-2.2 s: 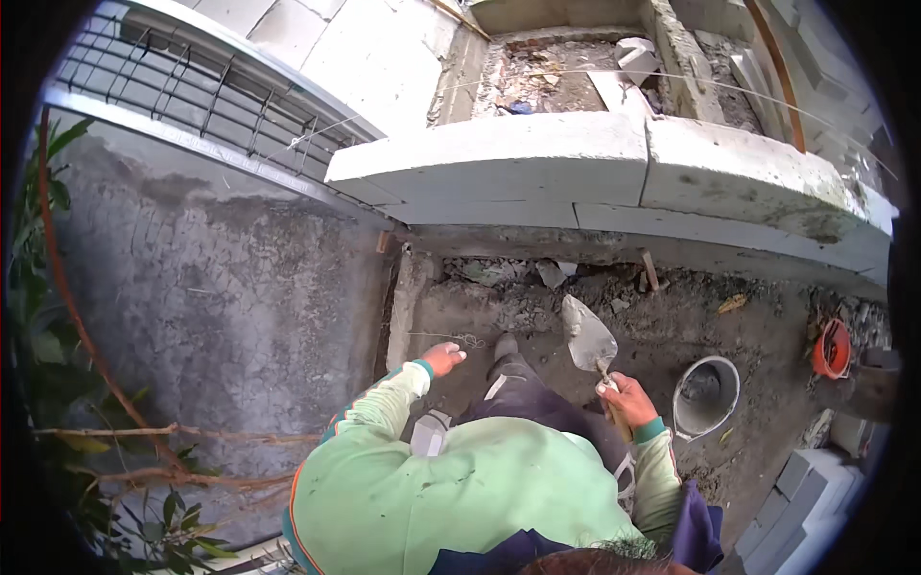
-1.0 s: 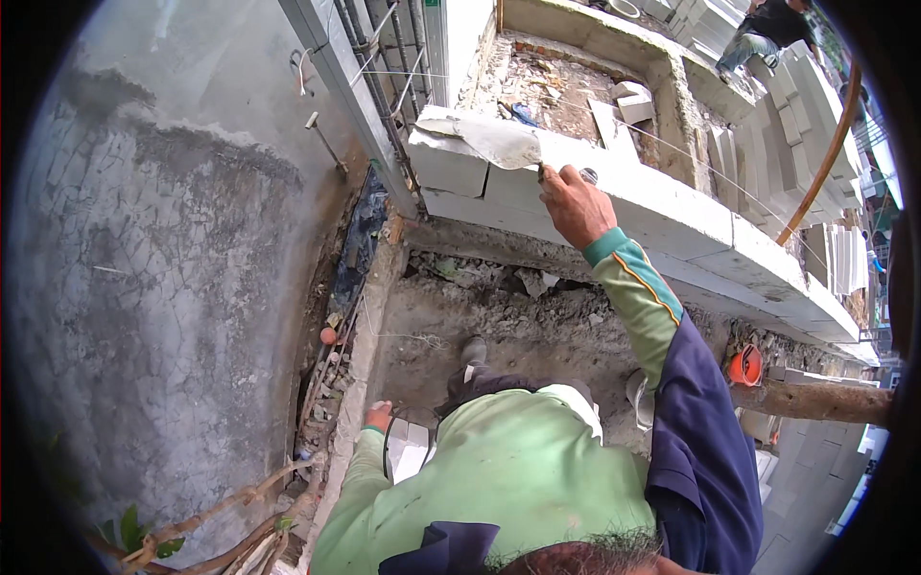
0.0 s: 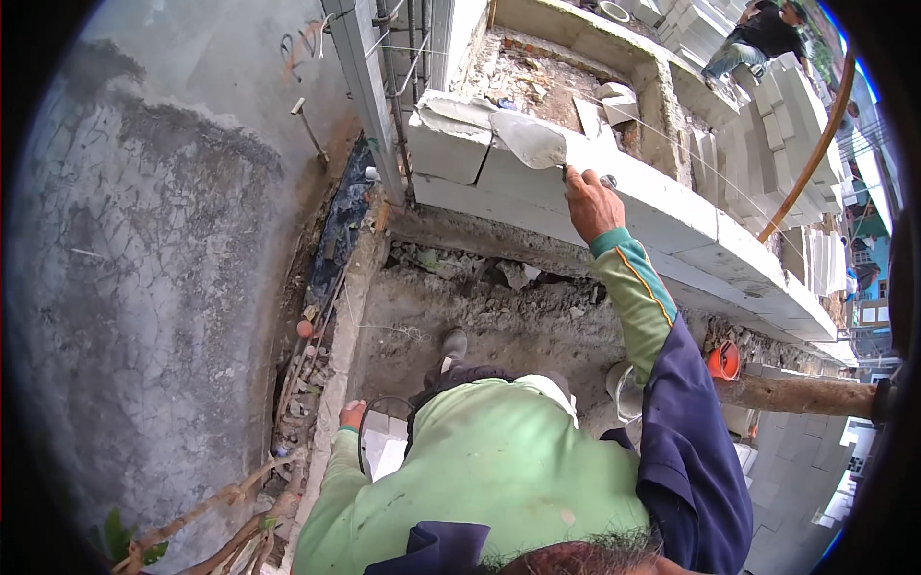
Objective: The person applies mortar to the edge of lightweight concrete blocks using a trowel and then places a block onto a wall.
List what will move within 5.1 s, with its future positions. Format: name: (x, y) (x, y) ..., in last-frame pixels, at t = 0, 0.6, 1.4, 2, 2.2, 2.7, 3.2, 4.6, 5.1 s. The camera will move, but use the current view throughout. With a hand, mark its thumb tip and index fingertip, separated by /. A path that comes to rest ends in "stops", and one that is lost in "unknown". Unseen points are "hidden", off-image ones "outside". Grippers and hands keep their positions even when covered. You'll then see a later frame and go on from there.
steel trowel with wooden handle: (547, 152) (584, 173) (551, 220) (581, 223) (571, 189) (538, 208) (545, 202) (586, 108) (550, 114)
left hand: (362, 402)/(362, 403) (362, 392)/(358, 391) (385, 433)/(386, 431) (382, 423)/(381, 423) (386, 417)/(385, 418) (391, 421)/(389, 422) (394, 442)/(392, 441) (384, 293)/(371, 257) (457, 197)/(451, 149)
right hand: (571, 194)/(570, 170) (596, 222)/(601, 199) (554, 259)/(548, 244) (577, 266)/(587, 247) (574, 234)/(583, 212) (558, 241)/(561, 231) (560, 228)/(563, 225) (609, 154)/(611, 133) (576, 113)/(575, 123)

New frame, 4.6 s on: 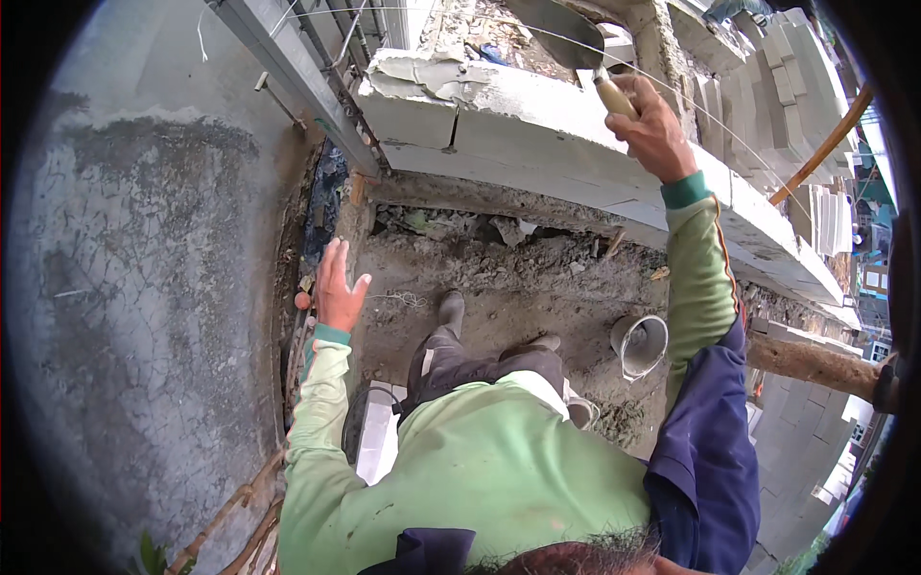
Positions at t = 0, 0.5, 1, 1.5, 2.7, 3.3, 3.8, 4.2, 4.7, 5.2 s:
steel trowel with wooden handle: (580, 55) (535, 63) (519, 116) (514, 157) (506, 137) (496, 157) (522, 133) (535, 114) (512, 141) (444, 120)
left hand: (364, 278)/(345, 241) (427, 171)/(413, 118) (354, 353)/(337, 332) (383, 409)/(376, 404) (388, 397)/(379, 396) (379, 382)/(369, 378) (383, 396)/(382, 395) (371, 371)/(363, 368) (368, 329)/(357, 323) (368, 390)/(362, 386)
right hand: (610, 110)/(612, 84) (568, 61)/(567, 73) (565, 92)/(566, 116) (571, 177)/(555, 152) (554, 159)/(545, 134) (531, 185)/(537, 167) (564, 170)/(564, 146) (570, 177)/(580, 152) (521, 221)/(530, 188) (462, 188)/(475, 151)

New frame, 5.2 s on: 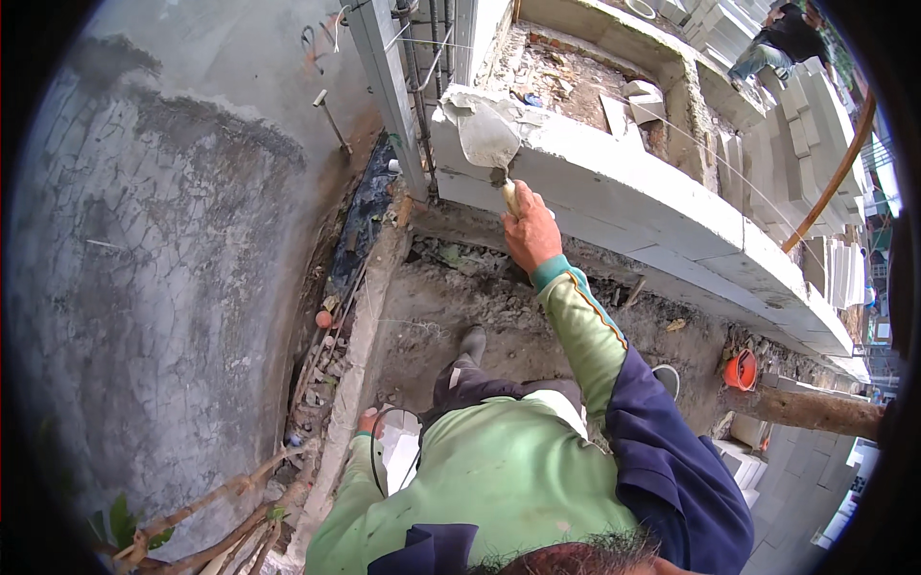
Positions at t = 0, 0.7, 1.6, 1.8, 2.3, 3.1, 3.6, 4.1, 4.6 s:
steel trowel with wooden handle: (495, 155) (592, 174) (571, 210) (580, 185) (595, 188) (555, 201) (571, 187) (698, 282) (623, 417)
left hand: (384, 410)/(378, 406) (399, 407)/(394, 405) (394, 445)/(386, 444) (406, 439)/(400, 437) (406, 426)/(398, 424) (412, 443)/(403, 439) (412, 435)/(403, 434) (395, 393)/(387, 390) (363, 394)/(351, 394)
right hand: (505, 216)/(518, 185) (615, 215)/(610, 214) (584, 242)/(589, 234) (583, 238)/(588, 219) (598, 241)/(594, 237) (564, 238)/(570, 229) (574, 229)/(581, 210) (686, 314)/(689, 305) (636, 431)/(636, 433)

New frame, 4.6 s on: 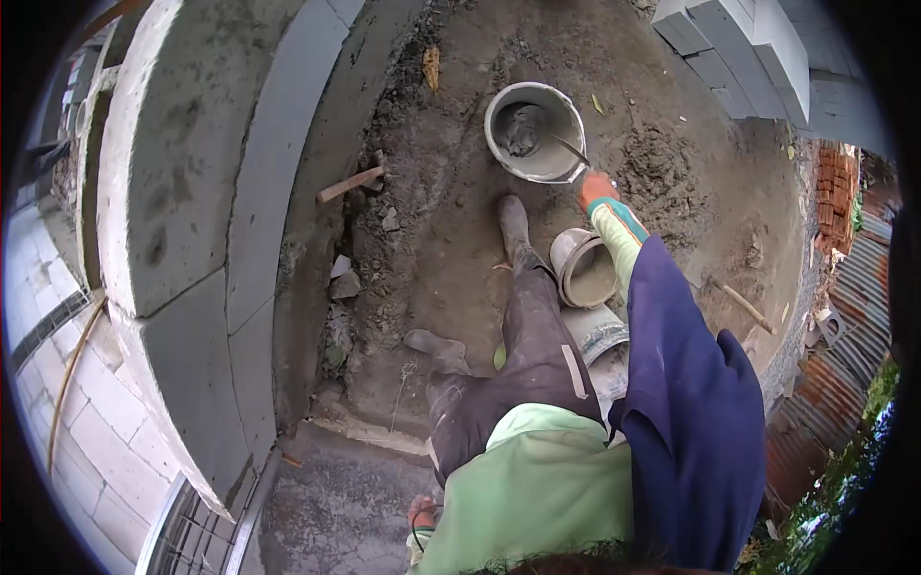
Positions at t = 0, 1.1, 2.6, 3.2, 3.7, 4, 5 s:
steel trowel with wooden handle: (571, 151) (498, 285) stops
gray mortar bucket with white handle: (534, 132) (522, 116) (484, 276) stops
white paint pail with teal print: (599, 348) (599, 348) (563, 364) (553, 356) (549, 350) (553, 350) (580, 354)
left hand: (429, 499)/(430, 501) (469, 128)/(458, 132) (522, 384)/(519, 370) (497, 368)/(495, 359) (498, 366)/(495, 356) (503, 363)/(498, 355) (530, 370)/(520, 348)
right hand: (587, 187)/(591, 180) (566, 330)/(568, 322) (580, 409)/(601, 408) (541, 392)/(566, 389) (542, 390)/(567, 387) (544, 388)/(568, 383) (594, 403)/(608, 401)

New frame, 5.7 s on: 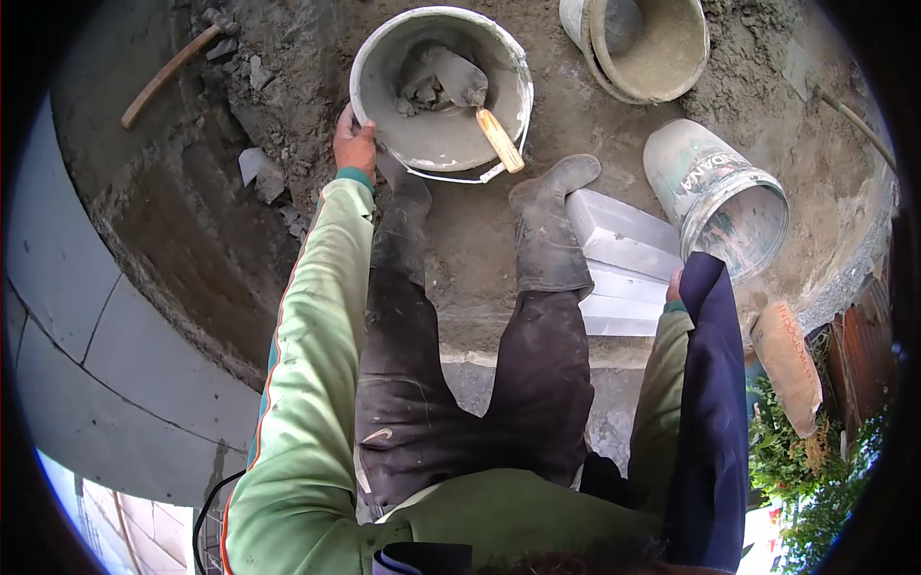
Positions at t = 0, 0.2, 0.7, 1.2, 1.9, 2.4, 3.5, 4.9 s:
steel trowel with wooden handle: (475, 103) (490, 94) (510, 90) (508, 70) (497, 42) (482, 127) (509, 60) (498, 107)
gray mortar bucket with white handle: (440, 91) (454, 89) (479, 87) (470, 79) (480, 80) (477, 103) (489, 85) (489, 84)
left hand: (372, 124)/(355, 105) (392, 129)/(379, 108) (441, 158)/(406, 123) (438, 141)/(409, 109) (451, 145)/(423, 115) (440, 164)/(416, 136) (454, 141)/(430, 109) (444, 137)/(439, 123)
right hand: (693, 272)/(690, 268) (547, 173)/(560, 145) (514, 110)/(525, 108) (518, 92)/(524, 85) (516, 58)/(519, 49) (482, 134)/(493, 131) (528, 79)/(534, 69) (497, 109)/(501, 127)

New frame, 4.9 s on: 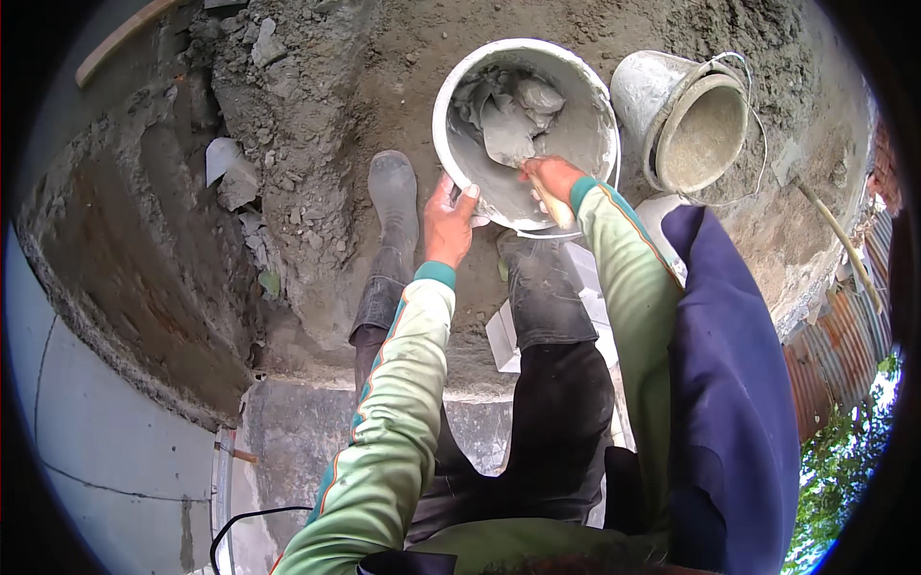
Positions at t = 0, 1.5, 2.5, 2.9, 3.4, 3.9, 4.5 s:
steel trowel with wooden handle: (521, 158) (533, 146) (574, 155) (539, 222) hidden hidden hidden
gray mortar bucket with white handle: (525, 135) (451, 153) (572, 156) hidden hidden hidden hidden
left hand: (472, 186)/(463, 165) (468, 190)/(458, 169) (501, 212)/(494, 194) (504, 294)/(475, 233) outside unknown
right hand: (526, 164)/(522, 181) (559, 179)/(561, 176) (593, 181)/(597, 174) (580, 266)/(590, 245) unknown

